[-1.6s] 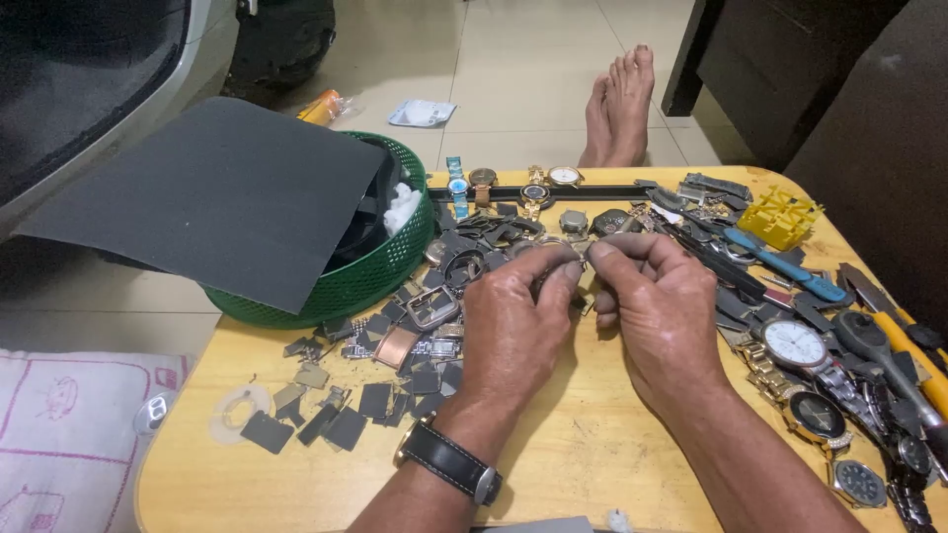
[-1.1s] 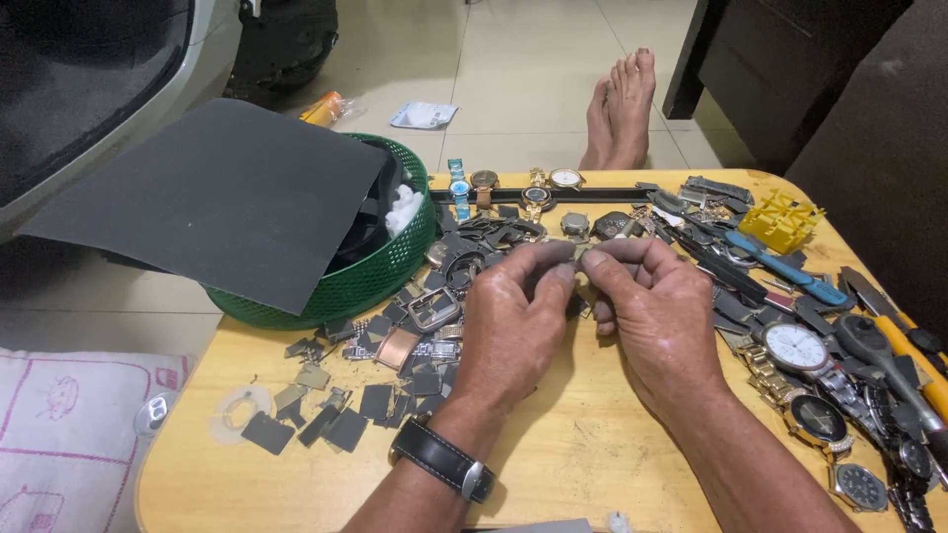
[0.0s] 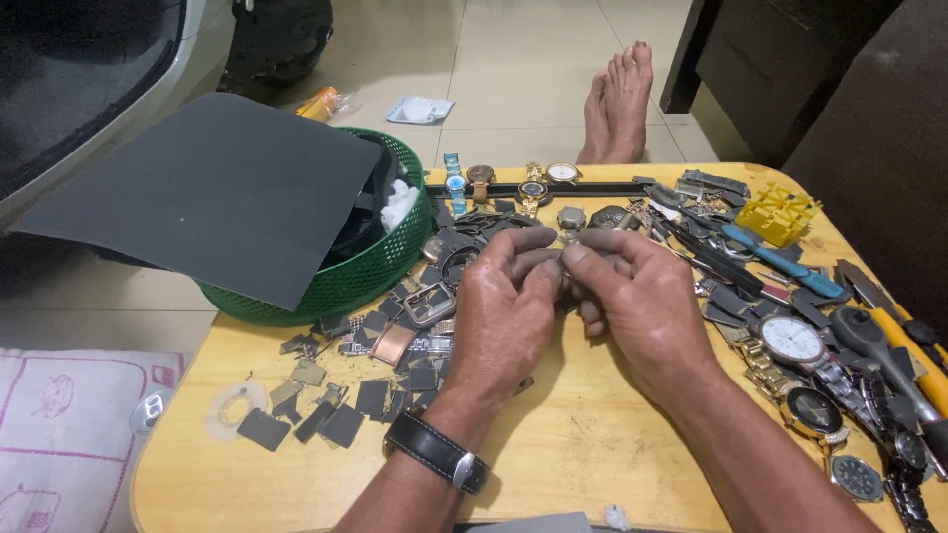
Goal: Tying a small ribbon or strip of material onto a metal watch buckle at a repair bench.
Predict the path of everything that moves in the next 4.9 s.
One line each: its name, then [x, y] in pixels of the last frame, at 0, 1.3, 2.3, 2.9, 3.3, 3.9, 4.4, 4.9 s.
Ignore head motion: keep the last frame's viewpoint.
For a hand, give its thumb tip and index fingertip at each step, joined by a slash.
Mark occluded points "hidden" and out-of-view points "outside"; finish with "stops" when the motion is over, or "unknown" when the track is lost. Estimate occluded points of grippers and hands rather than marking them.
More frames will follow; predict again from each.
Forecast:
left hand: [552, 268]/[550, 233] [545, 278]/[572, 262] [567, 280]/[584, 259] [566, 276]/[576, 263] [566, 275]/[582, 273] [549, 260]/[570, 269] [550, 285]/[572, 270] [558, 279]/[572, 259]
right hand: [570, 250]/[579, 239] [587, 260]/[590, 249] [606, 254]/[603, 233] [584, 264]/[583, 245] [601, 251]/[601, 234] [589, 250]/[593, 235] [577, 270]/[576, 255] [596, 261]/[596, 247]

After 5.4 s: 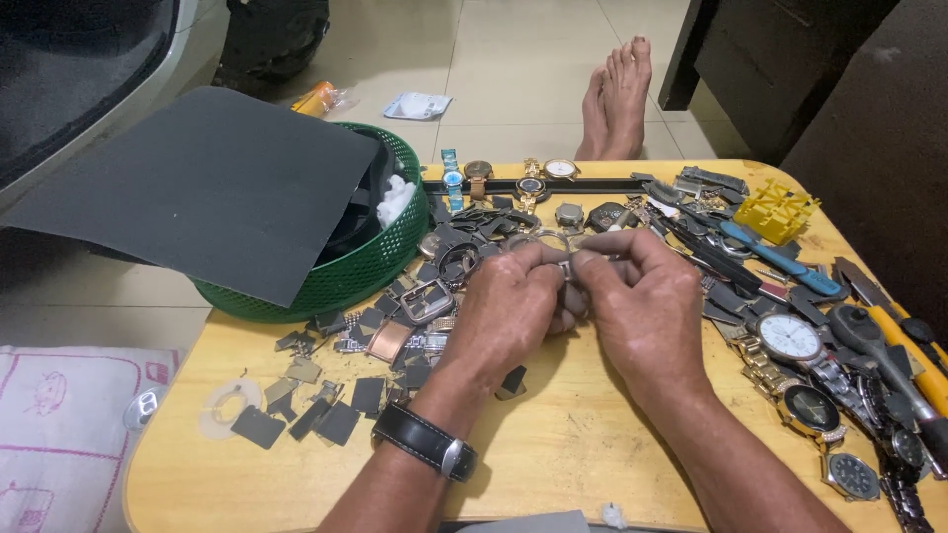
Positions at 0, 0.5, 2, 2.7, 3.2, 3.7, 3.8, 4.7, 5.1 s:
left hand: [555, 280]/[579, 270] [543, 275]/[565, 264] [557, 275]/[576, 265] [554, 270]/[573, 251] stops

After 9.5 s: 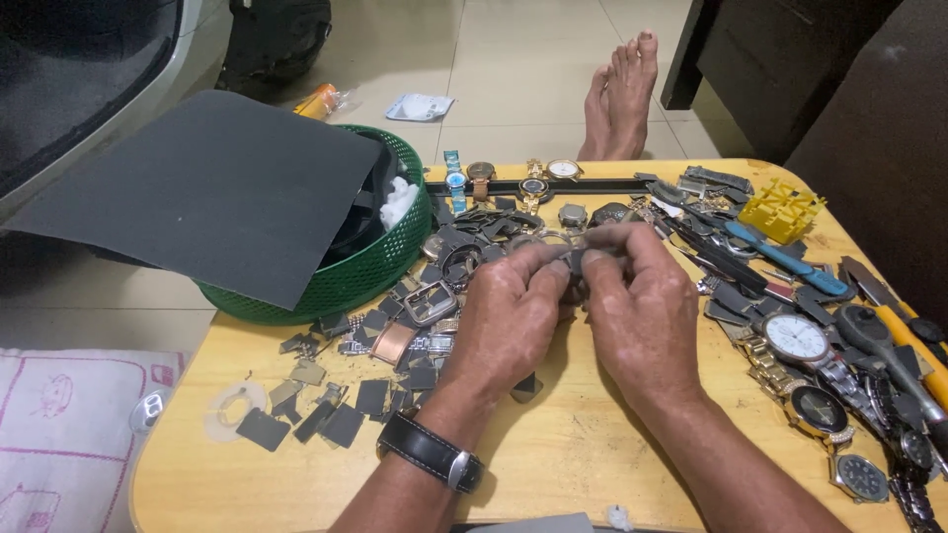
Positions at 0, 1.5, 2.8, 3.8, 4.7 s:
right hand: [600, 256]/[592, 239] [586, 265]/[587, 242] stops

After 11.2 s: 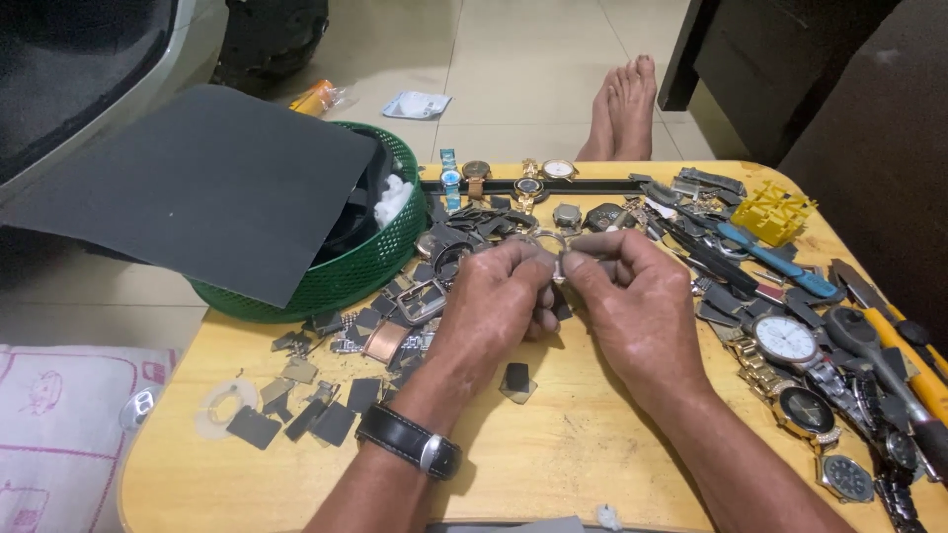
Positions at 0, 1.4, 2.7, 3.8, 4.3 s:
right hand: [573, 267]/[575, 247] [565, 273]/[567, 253] [570, 255]/[557, 264] [582, 249]/[577, 267] [577, 252]/[577, 275]

